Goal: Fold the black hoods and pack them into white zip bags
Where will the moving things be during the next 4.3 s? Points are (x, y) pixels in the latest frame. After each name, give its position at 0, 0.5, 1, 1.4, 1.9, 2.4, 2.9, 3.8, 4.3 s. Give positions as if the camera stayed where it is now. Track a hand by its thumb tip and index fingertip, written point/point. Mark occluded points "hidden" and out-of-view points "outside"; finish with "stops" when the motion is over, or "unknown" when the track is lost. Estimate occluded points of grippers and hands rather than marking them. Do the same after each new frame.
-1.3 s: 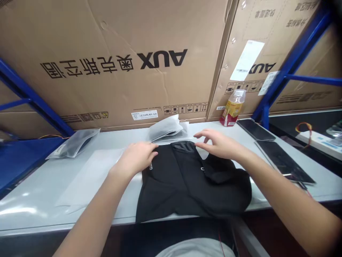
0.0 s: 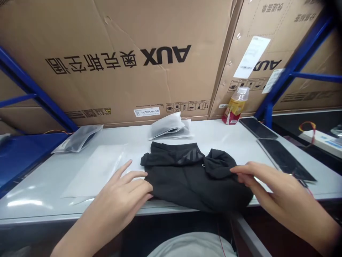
black hood with white oval logo: (191, 181) (191, 179) (189, 176) (192, 174) (194, 174) (185, 173) (181, 175) (160, 176) (169, 178)
left hand: (148, 192)/(149, 197) (143, 194)/(148, 196) (181, 174)/(190, 160) (181, 183)/(185, 165) (199, 185)/(196, 163) (186, 178)/(184, 159) (180, 178)/(178, 158) (156, 158)/(160, 145) (170, 169)/(175, 151)
right hand: (243, 184)/(232, 177) (246, 203)/(231, 193) (218, 161)/(208, 156) (207, 183)/(195, 167) (234, 175)/(241, 170) (201, 162)/(191, 153) (196, 179)/(186, 163) (158, 177)/(154, 161) (165, 165)/(166, 150)

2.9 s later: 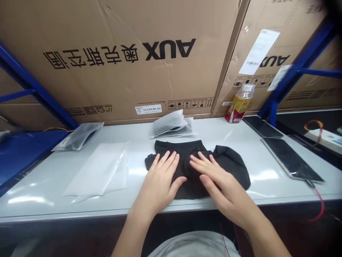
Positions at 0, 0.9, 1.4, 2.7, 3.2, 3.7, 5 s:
black hood with white oval logo: (184, 173) (164, 175) (173, 176) (173, 183) (173, 183) (167, 166) (169, 178)
translucent white zip bag: (96, 169) (96, 169) (96, 169) (156, 182) (148, 185) (128, 192) (152, 182)
left hand: (184, 177)/(181, 157) (160, 156)/(164, 143) (174, 168)/(178, 149) (147, 186)/(146, 189) (135, 179)/(128, 198) (136, 170)/(127, 188) (166, 182)/(165, 187)
right hand: (202, 178)/(191, 162) (162, 176)/(158, 159) (168, 163)/(169, 148) (163, 184)/(166, 193) (174, 169)/(182, 185) (167, 164)/(180, 159) (173, 188)/(163, 177)

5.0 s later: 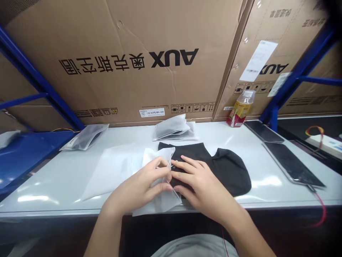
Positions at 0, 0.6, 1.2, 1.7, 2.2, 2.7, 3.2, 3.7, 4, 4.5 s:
black hood with white oval logo: (172, 178) (168, 176) (164, 172) (170, 179) (177, 173) (176, 169) (179, 168) (180, 167) (180, 167) (182, 163)
translucent white zip bag: (156, 181) (157, 176) (153, 164) (164, 163) (170, 164) (171, 164) (172, 165) (175, 162) (178, 164) (178, 160)
left hand: (170, 182)/(169, 186) (174, 181)/(168, 152) (156, 179)/(168, 160) (153, 182)/(175, 164) (165, 177)/(178, 159) (174, 175)/(180, 161) (178, 168)/(180, 163) (175, 165)/(177, 150) (178, 165)/(178, 150) (182, 183)/(189, 166)
right hand: (176, 188)/(167, 177) (177, 189)/(162, 178) (186, 184)/(168, 158) (181, 171)/(170, 164) (200, 170)/(187, 167) (194, 173)/(189, 170) (197, 166)/(194, 169) (175, 160)/(175, 148) (182, 167)/(183, 152) (200, 167)/(193, 152)

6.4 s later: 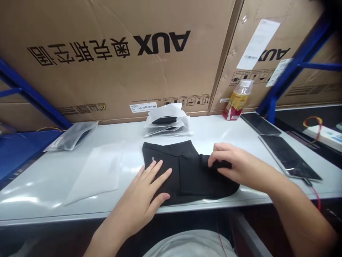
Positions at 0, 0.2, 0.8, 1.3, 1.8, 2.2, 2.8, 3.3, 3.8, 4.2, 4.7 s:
black hood with white lettering: (190, 173) (188, 177) (185, 179) (182, 178) (182, 180) (183, 181) (181, 177) (182, 176) (183, 171) (179, 171) (178, 170)
left hand: (164, 193)/(171, 170) (164, 193)/(171, 171) (162, 189)/(167, 171) (154, 147)/(155, 150) (151, 212)/(160, 191) (155, 210)/(160, 197) (150, 183)/(167, 166) (201, 200)/(196, 171) (214, 192)/(204, 165) (180, 197)/(178, 170) (173, 195)/(177, 174)
right hand: (218, 169)/(211, 170) (218, 183)/(216, 180) (219, 186)/(216, 187) (188, 145)/(185, 147) (219, 211)/(204, 196) (219, 206)/(211, 197) (214, 176)/(199, 164) (207, 192)/(195, 172) (205, 158)/(214, 141) (194, 179)/(185, 157) (197, 168)/(193, 157)

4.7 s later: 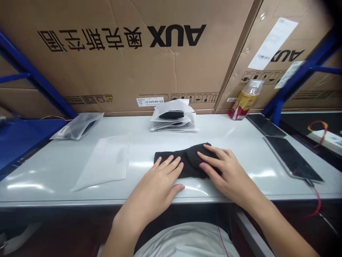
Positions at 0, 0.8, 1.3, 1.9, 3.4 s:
black hood with white lettering: (188, 162) (174, 159) (180, 159) (180, 162) (177, 167)
translucent white zip bag: (105, 161) (105, 161) (105, 161) (122, 170) (156, 192)
left hand: (182, 186)/(186, 167) (166, 148)/(169, 138) (181, 168)/(183, 148) (138, 164)/(137, 171) (161, 162)/(162, 171)
right hand: (206, 162)/(201, 152) (179, 157)/(167, 148) (177, 168)/(175, 148) (209, 167)/(198, 159) (187, 181)/(174, 160)

